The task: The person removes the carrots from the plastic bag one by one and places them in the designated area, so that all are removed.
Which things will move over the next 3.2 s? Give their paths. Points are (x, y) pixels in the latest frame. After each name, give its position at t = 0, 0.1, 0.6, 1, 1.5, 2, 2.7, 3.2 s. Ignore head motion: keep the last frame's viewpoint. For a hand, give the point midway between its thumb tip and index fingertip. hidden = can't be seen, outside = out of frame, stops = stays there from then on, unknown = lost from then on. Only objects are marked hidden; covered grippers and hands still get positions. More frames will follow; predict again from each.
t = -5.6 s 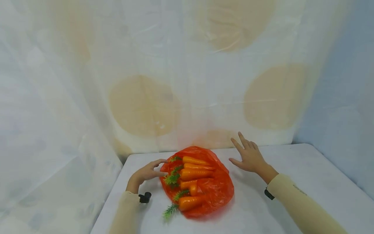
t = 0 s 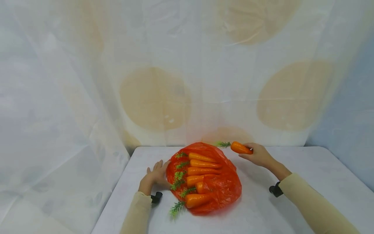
orange carrot with green top: (243, 150) (244, 150) (251, 151) (251, 154) (249, 157) (246, 159) stops
right hand: (240, 151) (242, 151) (248, 152) (248, 150) (246, 149) (243, 152) stops

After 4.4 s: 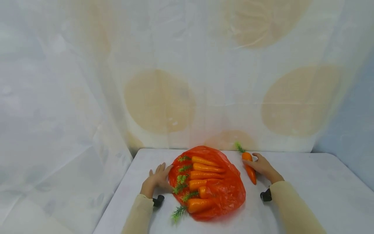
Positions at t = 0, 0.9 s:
right hand: (250, 158) (244, 149)

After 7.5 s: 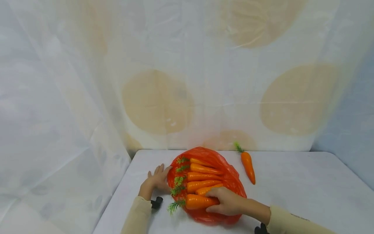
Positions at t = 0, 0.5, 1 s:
orange carrot with green top: (200, 202) (200, 196) (205, 184)
right hand: (204, 205) (205, 200) (209, 189)

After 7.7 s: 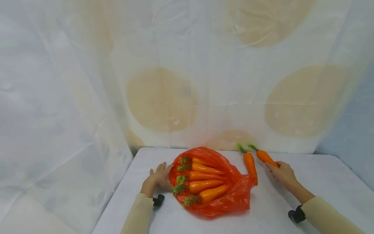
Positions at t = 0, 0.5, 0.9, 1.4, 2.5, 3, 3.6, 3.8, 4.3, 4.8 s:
orange carrot with green top: (267, 159) (267, 164) (266, 164) (266, 166) stops

